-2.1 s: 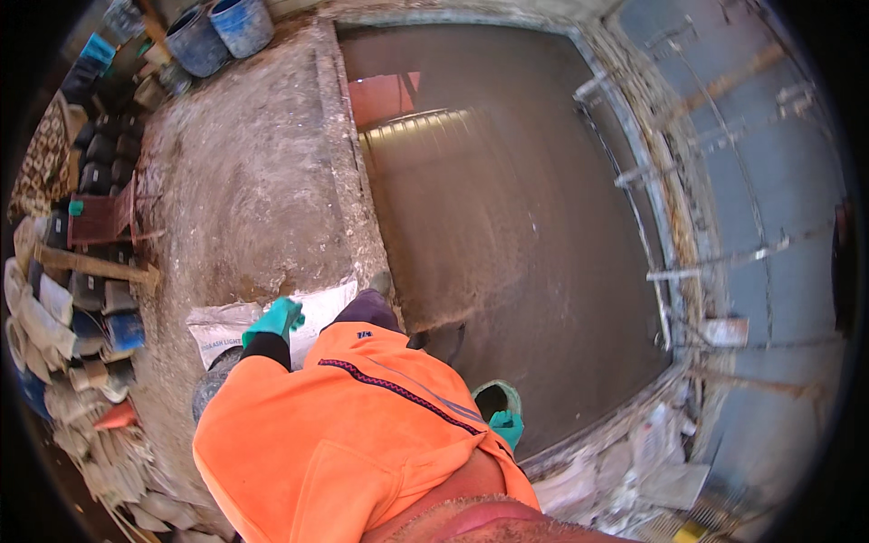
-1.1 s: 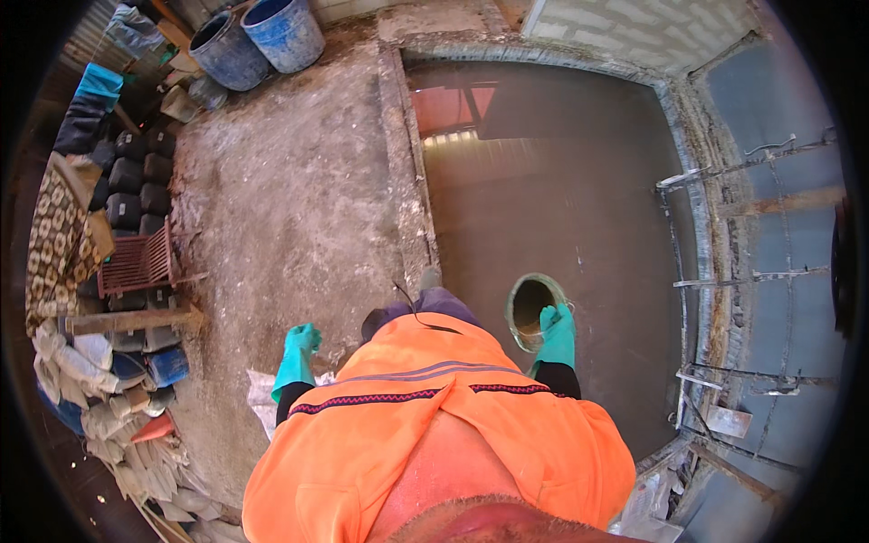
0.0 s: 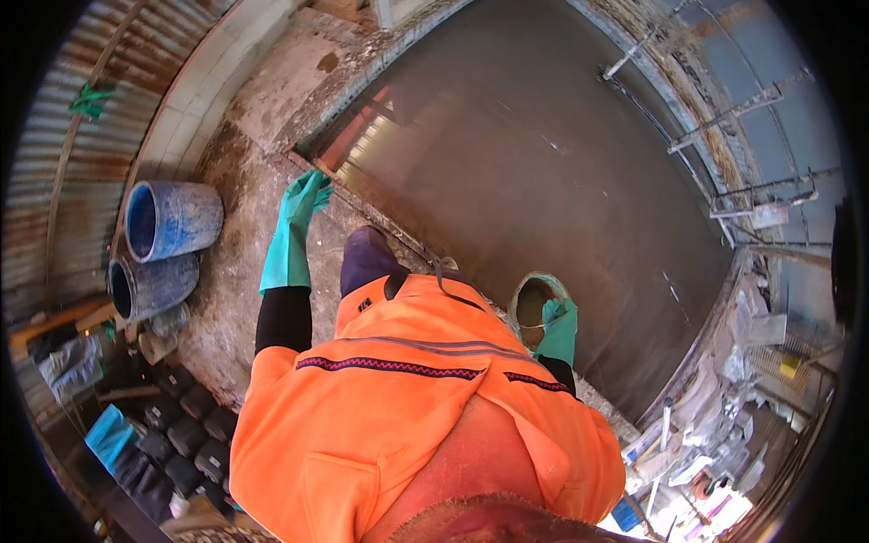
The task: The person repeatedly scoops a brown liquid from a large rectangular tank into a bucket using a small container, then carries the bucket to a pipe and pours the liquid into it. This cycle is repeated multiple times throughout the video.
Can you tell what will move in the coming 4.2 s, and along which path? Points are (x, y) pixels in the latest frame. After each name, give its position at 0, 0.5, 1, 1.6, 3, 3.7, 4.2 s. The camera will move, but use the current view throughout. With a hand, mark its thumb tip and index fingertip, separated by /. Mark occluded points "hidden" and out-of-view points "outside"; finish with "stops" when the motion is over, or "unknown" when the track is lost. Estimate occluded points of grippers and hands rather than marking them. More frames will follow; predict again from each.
small green bucket: (539, 308) (455, 181) (376, 121) (384, 149) (504, 224) (529, 345) (580, 379)
left hand: (316, 174)/(319, 173) (327, 143)/(330, 146) (340, 134)/(336, 133) (375, 157)/(369, 164) (288, 161)/(279, 157) (382, 149)/(374, 142) (437, 233)/(428, 227)
right hand: (568, 299)/(562, 297) (470, 189)/(468, 188) (374, 120)/(363, 129) (391, 145)/(386, 148) (514, 231)/(504, 232) (541, 339)/(532, 337) (588, 378)/(579, 376)

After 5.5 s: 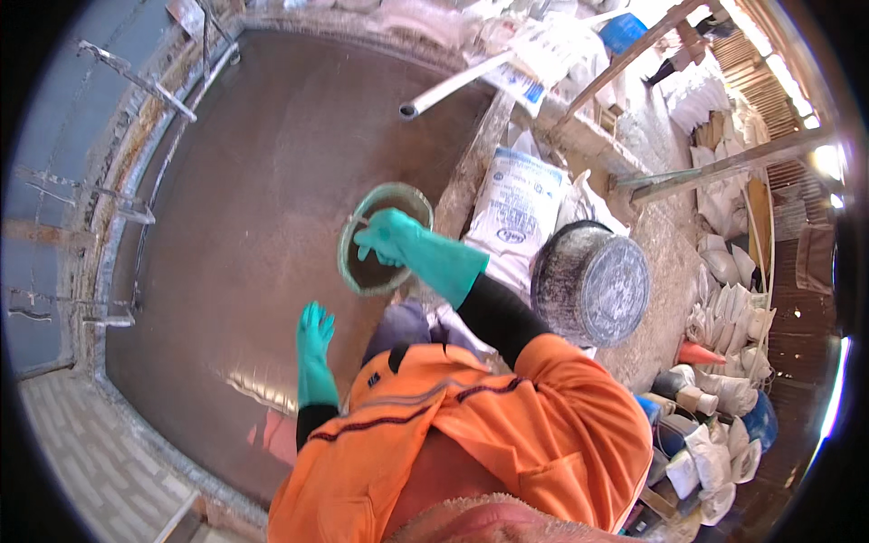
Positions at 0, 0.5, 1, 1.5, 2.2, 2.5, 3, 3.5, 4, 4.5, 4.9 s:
small green bucket: (383, 239) (416, 171) (414, 144) (415, 127) (410, 118) (409, 116) (407, 116) (404, 116) (403, 114) stops
left hand: (313, 304)/(312, 300) (383, 217)/(380, 222) (399, 192)/(400, 199) (400, 163)/(400, 170) (396, 146)/(397, 154) (396, 143)/(396, 151) (392, 139)/(392, 147) (389, 137)/(389, 144) (387, 132)/(387, 138) (386, 123)/(386, 129) (384, 120)/(384, 124)
right hand: (358, 242)/(362, 255) (402, 160)/(406, 174) (411, 144)/(414, 150) (409, 122)/(410, 128) (405, 118)/(405, 124) (404, 116)/(403, 121) (399, 114)/(402, 121) (398, 113)/(400, 120) (397, 112)/(399, 118) (403, 116)/(393, 118) (394, 107)/(392, 112)

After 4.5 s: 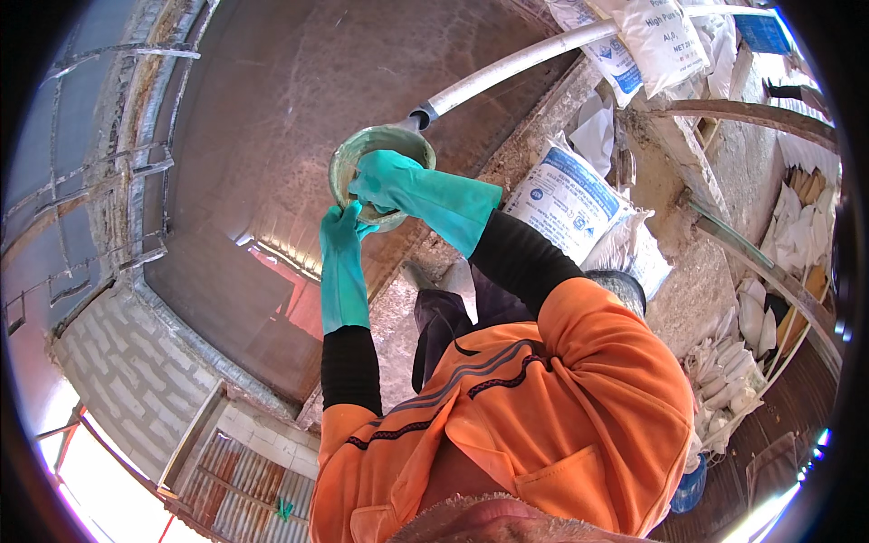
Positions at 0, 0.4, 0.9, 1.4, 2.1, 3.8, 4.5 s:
small green bucket: (382, 176) (379, 176) (382, 168) (381, 158) (383, 145) (406, 278) (401, 268)
left hand: (355, 202)/(355, 213) (353, 197)/(354, 202) (357, 182)/(359, 189) (364, 168)/(368, 176) (384, 159)/(389, 161) (320, 354)/(303, 350) (249, 304)/(216, 296)
right hand: (378, 196)/(367, 191) (363, 188)/(365, 184) (364, 179)/(372, 174) (376, 165)/(381, 166) (393, 159)/(396, 159) (405, 269)/(408, 252) (401, 253)/(401, 237)

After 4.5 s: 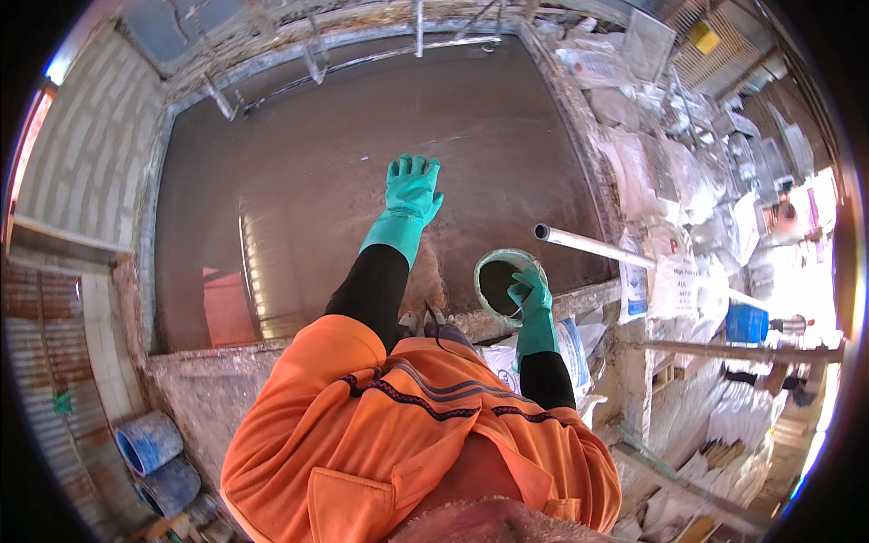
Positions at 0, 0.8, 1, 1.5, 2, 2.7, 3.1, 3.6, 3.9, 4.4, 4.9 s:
small green bucket: (509, 285) (503, 278) (493, 279) (479, 289) (467, 315) (432, 279) (435, 281) (436, 322) (418, 317) (293, 291) (210, 291)
left hand: (437, 194)/(434, 162) (336, 436)/(328, 442) (338, 434)/(331, 438) (229, 358)/(220, 356) (269, 381)/(272, 384) (249, 396)/(249, 397) (256, 394)/(255, 396) (249, 400)/(247, 400) (237, 405)/(235, 407) (231, 435)/(235, 439) (181, 428)/(185, 433)
right hand: (529, 272)/(526, 267) (510, 267)/(508, 268) (505, 267)/(502, 267) (503, 272)/(495, 277) (495, 312)/(486, 309) (450, 269)/(443, 270) (450, 278)/(445, 278) (436, 315)/(438, 315) (431, 305)/(422, 310) (297, 265)/(296, 274) (204, 270)/(208, 273)

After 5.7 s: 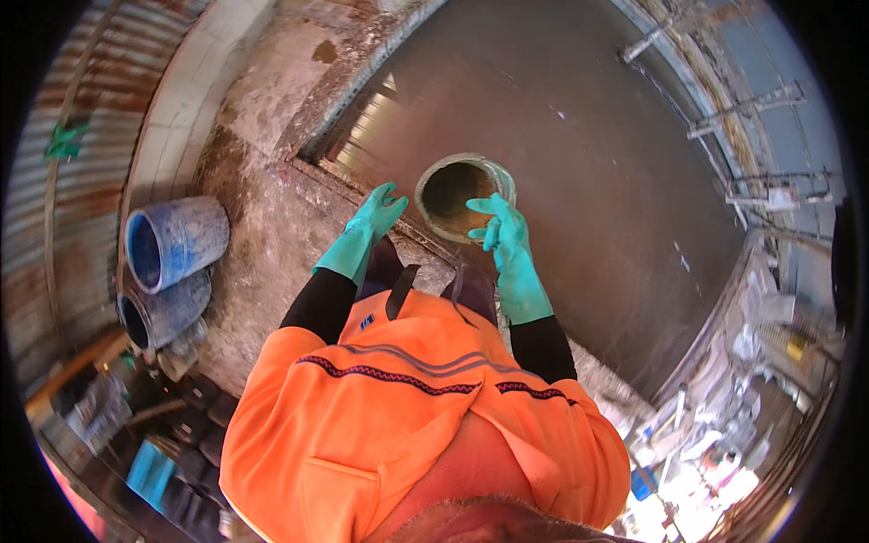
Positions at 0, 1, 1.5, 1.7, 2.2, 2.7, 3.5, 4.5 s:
small green bucket: (464, 198) (384, 157) (457, 176) (495, 196) (553, 256) (582, 310) (640, 380) (673, 425)
left hand: (402, 201)/(390, 188) (385, 166)/(381, 167) (431, 173)/(425, 168) (389, 168)/(382, 160) (289, 247)/(290, 234) (365, 204)/(360, 197) (557, 293)/(547, 283) (661, 384)/(656, 373)
right hand: (501, 200)/(480, 207) (407, 156)/(401, 162) (478, 178)/(473, 182) (495, 195)/(489, 200) (559, 247)/(553, 248) (596, 300)/(583, 300) (649, 368)/(640, 370) (677, 420)/(673, 420)

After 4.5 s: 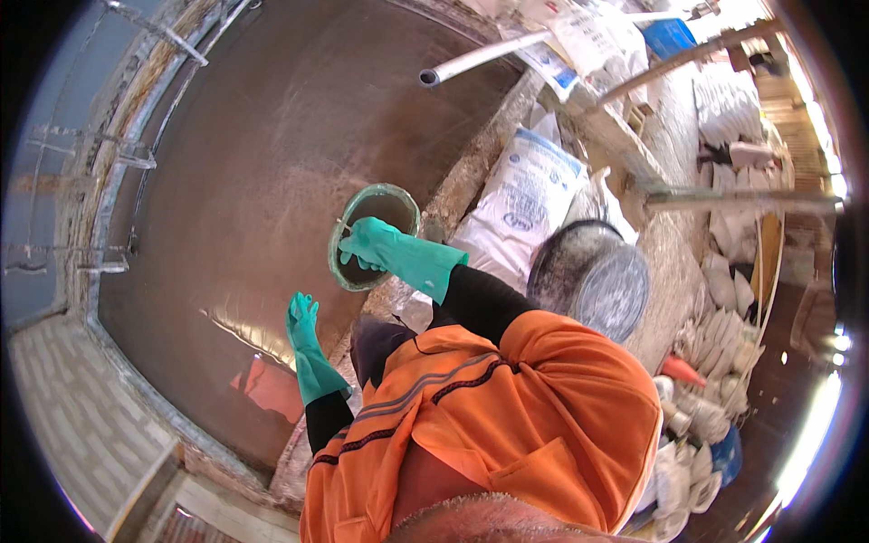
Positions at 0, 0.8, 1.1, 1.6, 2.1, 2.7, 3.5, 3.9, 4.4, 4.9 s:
small green bucket: (375, 236) (430, 140) (437, 115) (438, 101) (426, 112) (430, 100) (430, 93) (428, 90) (429, 83) (429, 77)
left hand: (299, 301)/(299, 294) (394, 195)/(392, 196) (416, 163)/(413, 166) (415, 149)/(412, 158) (410, 149)/(407, 156) (418, 132)/(413, 139) (414, 124)/(412, 130) (413, 115)/(412, 122) (413, 105)/(412, 112) (409, 102)/(410, 110)
right hand: (348, 251)/(349, 262) (420, 130)/(425, 140) (431, 118)/(437, 127) (436, 92)/(440, 99) (419, 116)/(424, 121) (434, 107)/(428, 107) (442, 104)/(432, 99) (435, 104)/(428, 101) (433, 95)/(426, 94) (423, 77)/(424, 82)

